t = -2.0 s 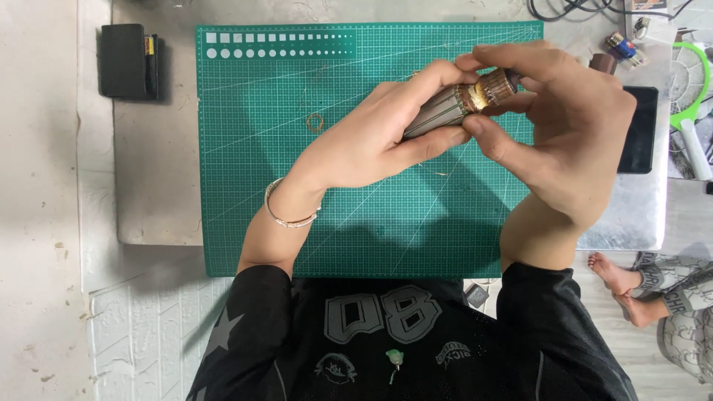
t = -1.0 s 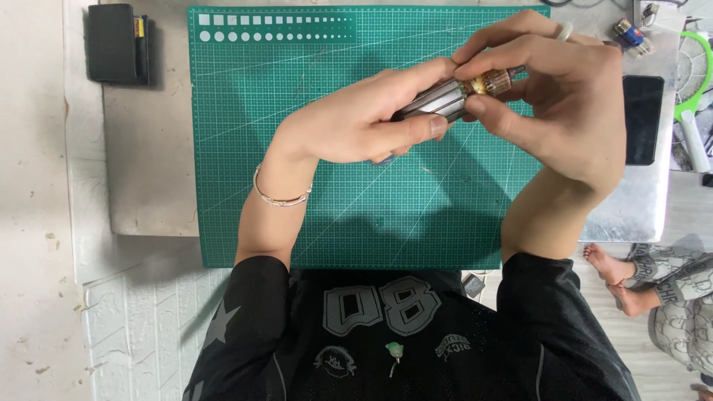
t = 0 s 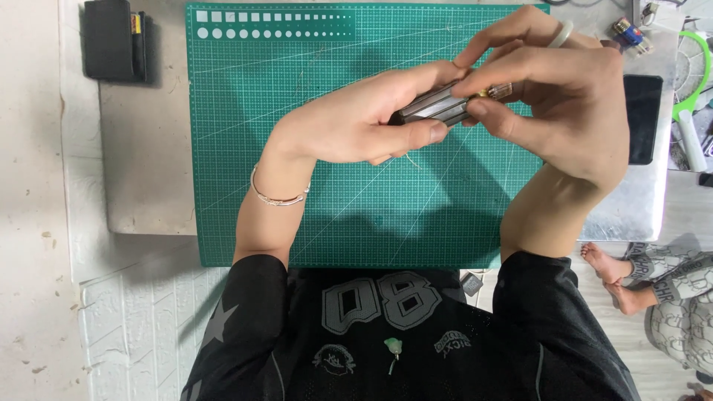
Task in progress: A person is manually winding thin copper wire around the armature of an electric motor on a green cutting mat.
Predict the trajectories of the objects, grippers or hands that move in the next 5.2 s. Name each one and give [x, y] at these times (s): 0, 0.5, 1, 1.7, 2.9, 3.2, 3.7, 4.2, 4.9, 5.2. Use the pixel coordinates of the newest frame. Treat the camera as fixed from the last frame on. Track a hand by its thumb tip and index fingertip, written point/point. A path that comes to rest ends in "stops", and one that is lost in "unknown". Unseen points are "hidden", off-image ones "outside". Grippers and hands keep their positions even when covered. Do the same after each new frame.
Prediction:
electric motor armature: [444, 105] [456, 112] [461, 113] [467, 106] [385, 14] [377, 5] [374, 6] [434, 54] [437, 74] [435, 77]
thin copper wire strand: [412, 160] [434, 171] [458, 183] [470, 170] [433, 85] [422, 78] [416, 93] [446, 140] [440, 115] [436, 102]
left hand: [445, 130]/[480, 90] [455, 120]/[496, 102] [456, 137]/[500, 93] [476, 143]/[499, 99] [404, 28]/outside [393, 18]/outside [392, 19]/outside [454, 78]/[470, 5] [455, 97]/[473, 34] [456, 102]/[474, 43]
right hand: [468, 102]/[460, 85] [481, 106]/[462, 113] [482, 113]/[472, 116] [489, 124]/[466, 112] [441, 86]/[445, 77] [424, 83]/[431, 73] [423, 95]/[426, 85] [466, 62]/[500, 4] [461, 58]/[493, 8] [462, 65]/[497, 22]

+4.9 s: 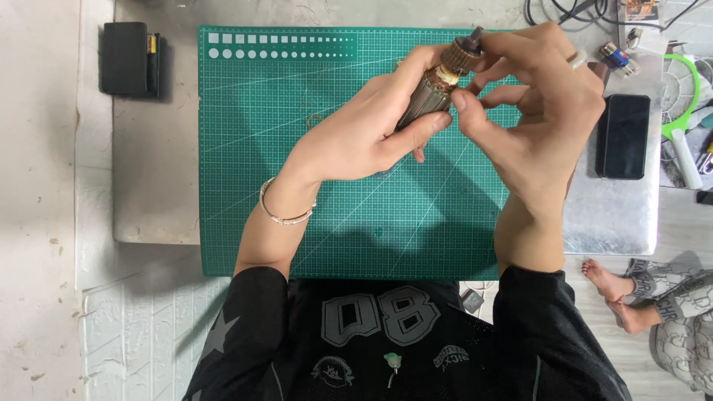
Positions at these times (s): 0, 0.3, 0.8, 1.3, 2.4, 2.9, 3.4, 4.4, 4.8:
electric motor armature: [431, 97] [429, 100] [383, 39] [361, 34] [399, 45] [433, 74] [431, 79] [425, 85] [426, 93]
thin copper wire strand: [433, 134] [430, 122] [424, 101] [398, 100] [455, 73] hidden hidden hidden hidden
left hand: [448, 118]/[463, 63] [448, 122]/[464, 70] [399, 45]/[411, 10] [373, 33]/[383, 8] [418, 56]/[428, 6] [455, 91]/[462, 30] [448, 98]/[455, 50] [443, 109]/[451, 68] [442, 116]/[455, 78]
right hand: [452, 84]/[480, 41] [453, 89]/[484, 52] [438, 82]/[462, 41] [405, 94]/[403, 81] [456, 73]/[458, 60] [454, 75]/[474, 11] [455, 73]/[470, 25] [437, 88]/[463, 33] [446, 74]/[459, 37]

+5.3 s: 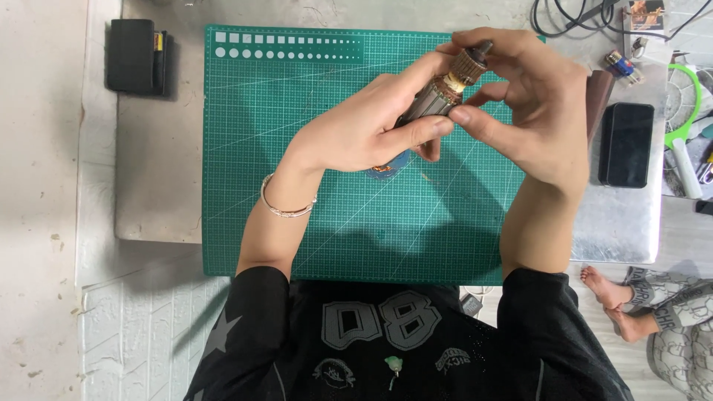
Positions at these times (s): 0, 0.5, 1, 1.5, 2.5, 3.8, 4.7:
electric motor armature: [438, 100] [435, 103] [434, 106] [443, 100] [443, 100] [356, 38] [356, 40]
thin copper wire strand: hidden hidden hidden hidden hidden [407, 93] [400, 113]
left hand: [451, 126]/[469, 76] [450, 128]/[467, 78] [449, 132]/[468, 85] [456, 123]/[480, 55] [463, 122]/[485, 67] [382, 35]/[388, 8] [380, 40]/[385, 4]
right hand: [453, 110]/[463, 43] [453, 106]/[460, 50] [451, 111]/[460, 61] [461, 102]/[471, 51] [466, 102]/[497, 32] [405, 94]/[414, 82] [399, 112]/[410, 117]

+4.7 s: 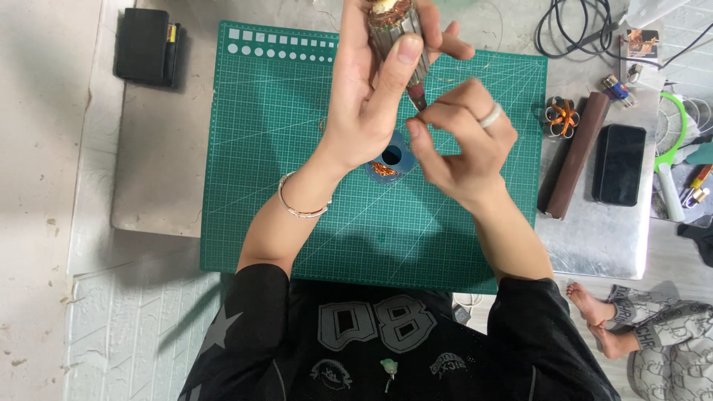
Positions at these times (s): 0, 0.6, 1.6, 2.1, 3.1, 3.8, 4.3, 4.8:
electric motor armature: [398, 38] [397, 42] [308, 54] [318, 128] [326, 146] stops
thin copper wire strand: [414, 116] [441, 90] [507, 79] [471, 94] [410, 182] [469, 151] [416, 172] [415, 172]
left hand: [409, 43]/[414, 10] [411, 49]/[417, 9] [334, 60]/[323, 31] [318, 141]/[318, 121] [396, 169]/[402, 174] [339, 136]/[343, 138] [412, 166]/[407, 168] [395, 149]/[395, 159]
right hand: [414, 115]/[424, 121] [415, 126]/[423, 139] [510, 108]/[509, 122] [487, 110]/[472, 123] [421, 177]/[407, 184] [485, 171]/[475, 158] [418, 178]/[406, 170] [423, 177]/[411, 178]

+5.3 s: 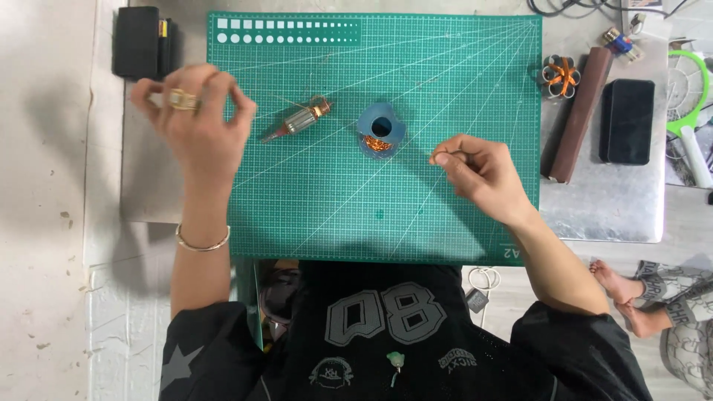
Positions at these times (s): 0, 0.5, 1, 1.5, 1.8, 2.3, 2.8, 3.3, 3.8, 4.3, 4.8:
thin copper wire strand: [334, 120] [405, 163] [405, 164] [400, 146] [392, 155] [393, 182] [400, 179] [430, 149] [384, 171] [376, 158] [379, 173]
left hand: [225, 82]/[227, 84] [381, 173]/[388, 158] [394, 169]/[403, 163] [339, 137]/[349, 144] [376, 154]/[384, 153] [381, 178]/[380, 195] [347, 180]/[353, 196] [317, 148]/[321, 162] [370, 173]/[377, 169] [343, 152]/[347, 160] [371, 167]/[376, 175]
right hand: [441, 156]/[434, 164] [415, 169]/[409, 166] [417, 168]/[412, 166] [450, 151]/[444, 152] [415, 163]/[420, 144] [404, 174]/[407, 180] [468, 150]/[465, 152] [566, 111]/[562, 113] [398, 173]/[387, 143] [405, 162]/[398, 172] [387, 172]/[380, 177]

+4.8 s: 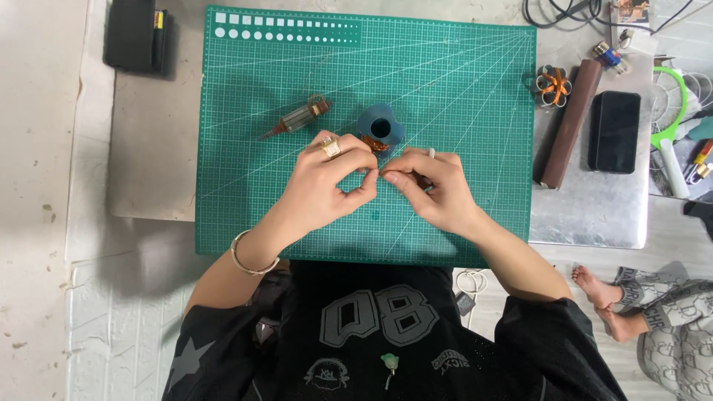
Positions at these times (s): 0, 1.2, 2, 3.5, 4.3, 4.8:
thin copper wire strand: [380, 172] [405, 135] [413, 75] [384, 62] [381, 77] [356, 80]
left hand: [372, 166]/[377, 173] [385, 139]/[387, 134] [317, 66]/[318, 72] [257, 49]/[264, 64] [378, 78]/[372, 80] [350, 75]/[343, 78]
right hand: [388, 171]/[381, 175] [436, 127]/[432, 132] [473, 75]/[474, 86] [503, 69]/[503, 71] [390, 86]/[383, 62] [366, 83]/[361, 83]

